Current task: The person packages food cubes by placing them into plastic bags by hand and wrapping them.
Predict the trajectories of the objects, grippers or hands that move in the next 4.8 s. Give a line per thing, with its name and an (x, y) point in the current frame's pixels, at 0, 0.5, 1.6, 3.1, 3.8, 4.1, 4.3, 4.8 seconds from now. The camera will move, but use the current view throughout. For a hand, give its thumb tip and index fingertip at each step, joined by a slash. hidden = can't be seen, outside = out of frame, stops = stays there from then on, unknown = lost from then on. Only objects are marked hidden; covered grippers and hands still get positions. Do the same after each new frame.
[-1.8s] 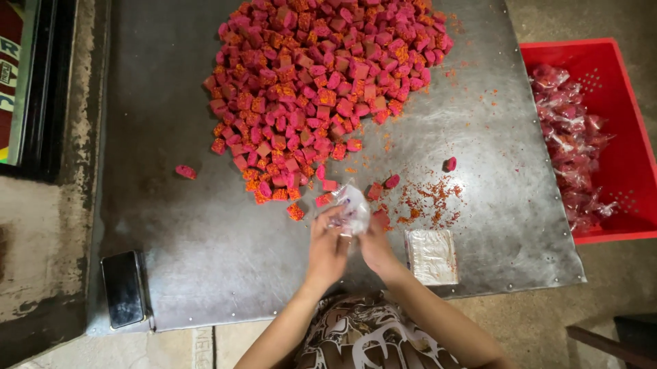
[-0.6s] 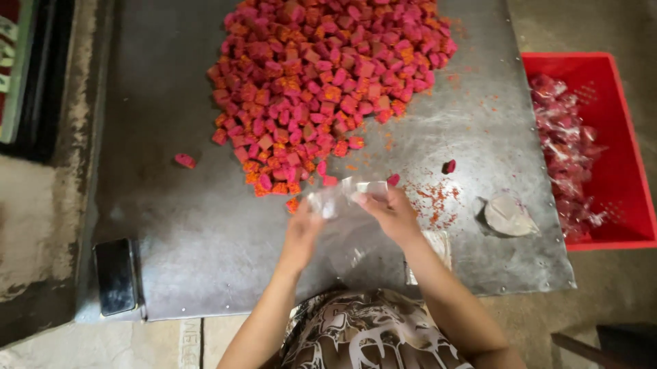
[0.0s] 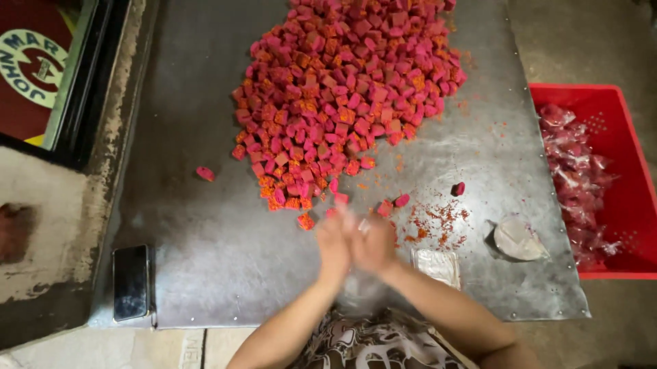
clear plastic bag: (356, 241) (359, 252) (354, 254) (337, 238) (312, 251) (304, 244) (307, 241) (322, 251)
handful of pink food cubes: hidden hidden hidden hidden hidden hidden (343, 133) (347, 209)
left hand: (346, 219)/(346, 221) (347, 222)/(349, 241) (324, 207)/(316, 221) (335, 241)/(336, 237) (296, 256)/(300, 231) (287, 253)/(288, 227) (292, 251)/(292, 224) (306, 258)/(311, 232)
right hand: (349, 220)/(344, 223) (356, 214)/(347, 219) (371, 193)/(374, 211) (349, 247)/(353, 230) (331, 259)/(321, 252) (320, 124)/(331, 95) (316, 146)/(326, 125) (344, 210)/(344, 196)

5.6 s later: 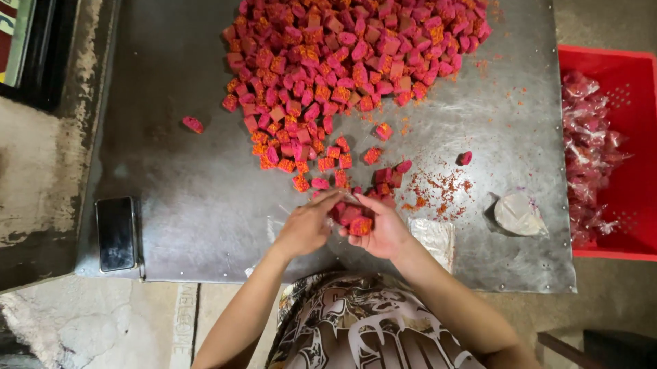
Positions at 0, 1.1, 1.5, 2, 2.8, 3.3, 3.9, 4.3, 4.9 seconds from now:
clear plastic bag: (328, 213) (324, 207) (329, 213) (356, 210) (348, 168) (354, 221) (349, 217) (368, 226) hidden
bunch of spare clear plastic bags: (273, 231) (259, 231) (253, 236) (242, 243) (297, 237) (299, 226) (302, 211) (304, 204) hidden
handful of pink food cubes: (354, 218) (324, 210) (329, 213) (360, 220) (348, 163) (356, 226) (350, 224) (367, 227) hidden
left hand: (323, 228)/(341, 190) (311, 216)/(325, 182) (318, 216)/(333, 191) (337, 219)/(347, 187) (333, 194)/(340, 195) (338, 214)/(347, 201) (350, 217)/(358, 206) (367, 212)/(376, 206) (371, 201)/(364, 184)
right hand: (363, 195)/(342, 202) (347, 204)/(351, 188) (337, 228)/(336, 207) (360, 191)/(362, 187) (375, 189)/(365, 191) (348, 206)/(348, 204) (350, 197)/(355, 197) (372, 205)/(363, 200) (378, 203)/(377, 204)

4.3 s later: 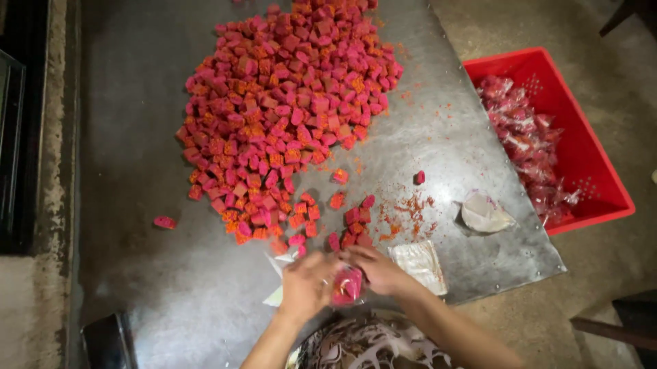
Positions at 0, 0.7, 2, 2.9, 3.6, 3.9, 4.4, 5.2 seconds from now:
clear plastic bag: hidden (334, 256) (342, 263) (349, 274) (327, 247) (296, 268) (287, 276) (266, 280)
bunch of spare clear plastic bags: (277, 282) hidden hidden hidden (277, 308) (249, 339) (248, 360) hidden
left hand: (338, 272)/(344, 264) (340, 260)/(329, 247) (326, 265)/(321, 267) (335, 274)/(334, 281) (313, 272)/(320, 268) (313, 290)/(317, 270) (305, 317)/(310, 276) (257, 300)/(258, 270)
right hand: (349, 260)/(340, 258) (349, 259)/(349, 260) (357, 247)/(357, 248) (348, 244)/(351, 239) (342, 238)/(338, 221) (325, 301)/(314, 287) (310, 314)/(292, 296) (293, 235)/(291, 208)

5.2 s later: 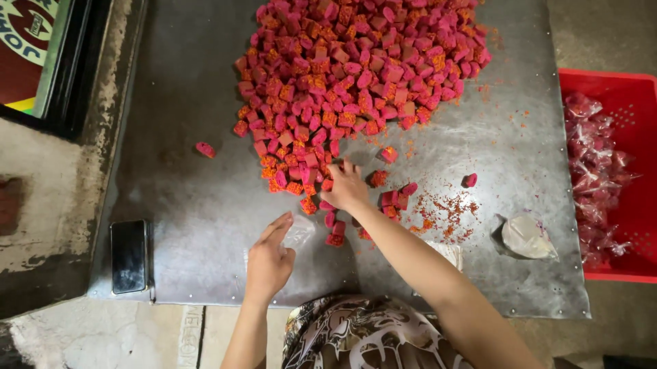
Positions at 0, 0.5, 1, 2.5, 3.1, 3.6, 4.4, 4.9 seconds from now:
clear plastic bag: (296, 233) (310, 232) (328, 208) (368, 239) (372, 253) (359, 258) (351, 238) (393, 244)
bunch of spare clear plastic bags: hidden hidden hidden hidden (316, 278) (327, 296) hidden hidden
handful of pink food cubes: (335, 179) (363, 175) (364, 222) (372, 257) (373, 256) (357, 262) (380, 253) (392, 248)
left hand: (283, 249)/(290, 220) (299, 246)/(309, 218) (339, 229)/(346, 195) (349, 242)/(363, 217) (352, 239)/(356, 245) (351, 238)/(352, 238) (352, 245)/(356, 240) (373, 248)/(376, 235)
right hand: (325, 193)/(330, 165) (361, 165)/(355, 163) (379, 203)/(357, 203) (371, 219)/(374, 217) (392, 231)/(383, 229) (386, 247)/(380, 246) (355, 238)/(356, 237) (400, 227)/(389, 225)

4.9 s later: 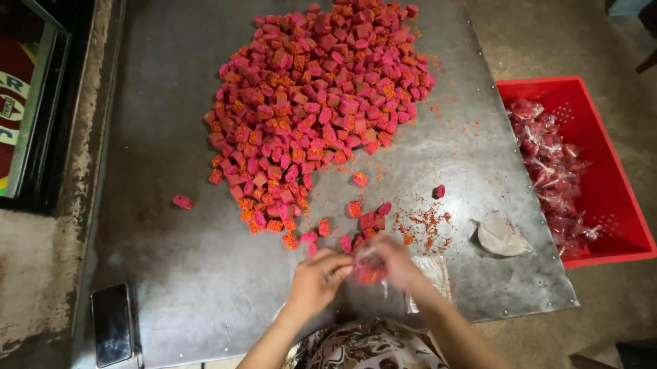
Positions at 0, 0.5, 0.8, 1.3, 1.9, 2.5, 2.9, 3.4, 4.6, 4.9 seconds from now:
clear plastic bag: hidden (321, 272) (342, 286) (350, 259) (350, 272) (327, 259) (305, 256) (294, 275) (314, 264) (310, 258)
left hand: (347, 274)/(348, 261) (321, 265)/(305, 267) (335, 254)/(328, 255) (322, 258)/(315, 245) (347, 280)/(345, 279) (308, 256)/(307, 257) (310, 284)/(315, 263) (277, 286)/(281, 256) (303, 285)/(302, 251) (305, 279)/(305, 241)
right hand: (375, 248)/(365, 249) (361, 273)/(359, 248) (346, 254)/(342, 259) (360, 244)/(360, 240) (351, 249)/(355, 245) (340, 260)/(344, 255) (340, 293)/(321, 273) (340, 185)/(337, 167) (329, 250)/(314, 257) (329, 260)/(320, 254)

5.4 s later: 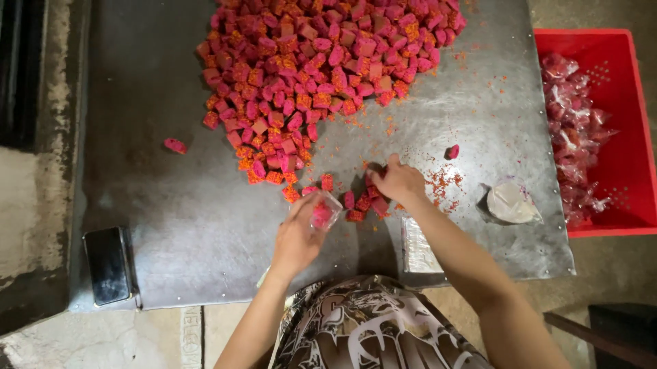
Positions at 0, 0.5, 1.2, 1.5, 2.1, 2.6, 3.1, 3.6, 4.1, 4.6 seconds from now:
clear plastic bag: (322, 211) (322, 216) (327, 211) (330, 221) (352, 218) (345, 209) (340, 252) (330, 219) (371, 246) hidden
bunch of spare clear plastic bags: hidden hidden (252, 264) (241, 260) (312, 268) (333, 265) (302, 286) (296, 267) (289, 245) (367, 247)
handful of pink food cubes: (321, 214) (322, 218) (326, 217) (333, 226) (353, 220) (347, 208) (344, 256) (358, 253) (371, 250) hidden
left hand: (319, 225)/(318, 189) (322, 231)/(319, 194) (310, 223)/(319, 196) (320, 226)/(309, 220) (331, 215)/(340, 212) (318, 214)/(327, 214) (329, 241)/(336, 230) (329, 221)/(335, 211) (363, 234)/(368, 228) (346, 196)/(334, 209)
right hand: (374, 170)/(394, 161) (326, 209)/(325, 206) (345, 219)/(340, 217) (346, 221)/(361, 219) (360, 206)/(353, 210) (365, 210)/(356, 209) (332, 238)/(333, 237) (337, 216)/(337, 216) (381, 214)/(369, 213) (413, 231)/(421, 205)

